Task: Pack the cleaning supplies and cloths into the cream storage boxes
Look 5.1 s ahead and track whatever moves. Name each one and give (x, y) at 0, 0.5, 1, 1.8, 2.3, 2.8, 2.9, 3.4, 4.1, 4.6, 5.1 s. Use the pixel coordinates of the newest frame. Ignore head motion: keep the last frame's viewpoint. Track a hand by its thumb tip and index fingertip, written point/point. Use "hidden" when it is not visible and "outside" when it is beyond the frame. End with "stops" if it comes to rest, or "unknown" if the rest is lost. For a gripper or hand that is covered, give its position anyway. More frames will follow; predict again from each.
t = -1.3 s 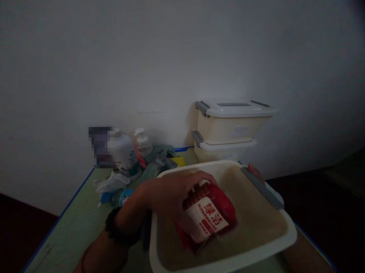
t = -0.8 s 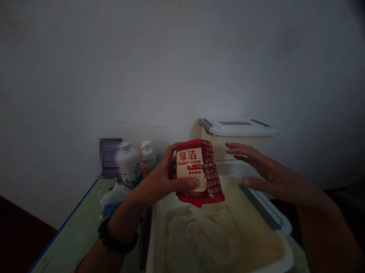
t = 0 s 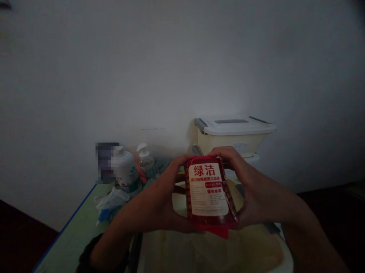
red roll of garbage bags: (210, 193) (199, 205) (198, 192) (196, 185) (194, 210) (198, 222) (197, 221) (195, 225) stops
cream storage box: (216, 243) (216, 243) (216, 243) (216, 243) (216, 243) (216, 243) (216, 243) (216, 243) (202, 238) (201, 238) (193, 243)
white box lid with grey handle: (277, 221) (277, 221) (277, 221) (277, 221) (277, 221) (277, 221) (277, 221) (277, 221) hidden hidden (266, 209)
left hand: (204, 238)/(200, 160) (185, 239)/(195, 175) (186, 223)/(194, 168) (182, 186)/(193, 158) (185, 239)/(200, 190) (186, 214)/(195, 215) (183, 214)/(191, 209) (176, 189)/(180, 178) (165, 190)/(173, 184) (164, 189)/(172, 183) (162, 190)/(170, 186)
right hand: (219, 231)/(208, 159) (210, 245)/(194, 177) (203, 221)/(194, 169) (208, 197)/(200, 156) (210, 215)/(194, 194) (212, 205)/(201, 197) (213, 198)/(203, 188) (231, 177)/(226, 175) unknown

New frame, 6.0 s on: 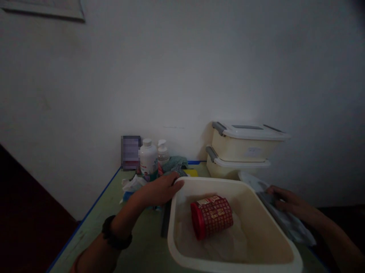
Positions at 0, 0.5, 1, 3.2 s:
cream storage box: (229, 226) (227, 225) (222, 251) (224, 245)
white box lid with grey handle: (278, 208) (317, 206) (228, 210) (223, 221)
left hand: (184, 182)/(178, 189) (185, 181)/(186, 188) (176, 168)/(179, 181) (181, 184)/(179, 177)
right hand: (272, 202)/(268, 201) (313, 195)/(309, 190) (233, 208)/(221, 200) (243, 192)/(234, 180)

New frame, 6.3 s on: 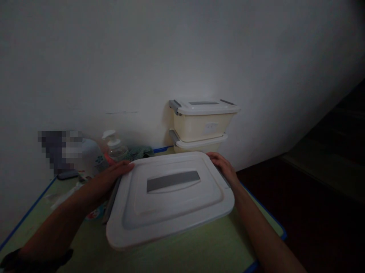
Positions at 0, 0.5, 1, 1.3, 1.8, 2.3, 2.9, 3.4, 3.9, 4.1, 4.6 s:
right hand: (210, 161)/(206, 157) (209, 163)/(199, 156) (211, 164)/(203, 155) (217, 174)/(204, 155) unknown

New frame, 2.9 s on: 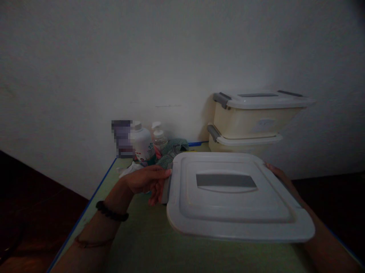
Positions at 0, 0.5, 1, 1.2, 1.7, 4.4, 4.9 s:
cream storage box: (233, 209) (233, 209) (224, 210) (225, 208) (217, 209) (247, 203) (247, 203)
white box lid with grey handle: (229, 188) (229, 188) (222, 191) (224, 188) (219, 190) (250, 189) (250, 189)
cream lidded storage box with label: (244, 143) (244, 143) (244, 143) (244, 143) (244, 143) (242, 143) (252, 127)
cream lidded storage box with label: (259, 115) (259, 115) (259, 115) (259, 115) (259, 115) (249, 115) (272, 70)
left hand: (170, 172)/(162, 196) (176, 171)/(154, 195) (174, 173)/(155, 194) (173, 173)/(152, 196) (173, 173)/(153, 198) unknown

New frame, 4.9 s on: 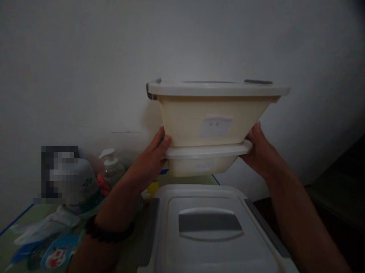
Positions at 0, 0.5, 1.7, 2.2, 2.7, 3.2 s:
cream storage box: (212, 243) (212, 243) (208, 208) (199, 187) (198, 183) (201, 185)
white box lid with grey handle: (211, 226) (211, 226) (210, 197) (200, 177) (200, 174) (203, 175)
cream lidded storage box with label: (204, 161) (228, 220) (219, 171) (204, 152) (206, 153) (208, 154)
cream lidded storage box with label: (214, 114) (243, 107) (230, 119) (211, 113) (214, 114) (214, 116)
right hand: (253, 121)/(230, 119) (332, 138)/(265, 139) (251, 175)/(237, 175) (228, 157)/(225, 157) (226, 154)/(222, 155) (253, 153)/(234, 149)

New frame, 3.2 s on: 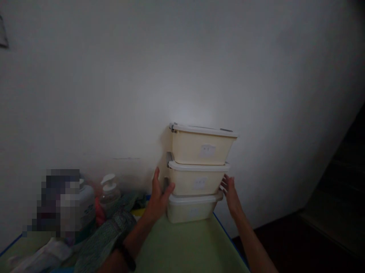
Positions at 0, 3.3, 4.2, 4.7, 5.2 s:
cream lidded storage box with label: (202, 145) outside outside outside outside
left hand: (171, 180)/(157, 168) outside/(113, 242) outside/(128, 238) (115, 271)/(134, 242) (117, 271)/(134, 243)
right hand: (233, 177)/(220, 173) (188, 247)/(171, 235) (183, 235)/(177, 236) (187, 246)/(189, 267) (191, 254)/(193, 265)

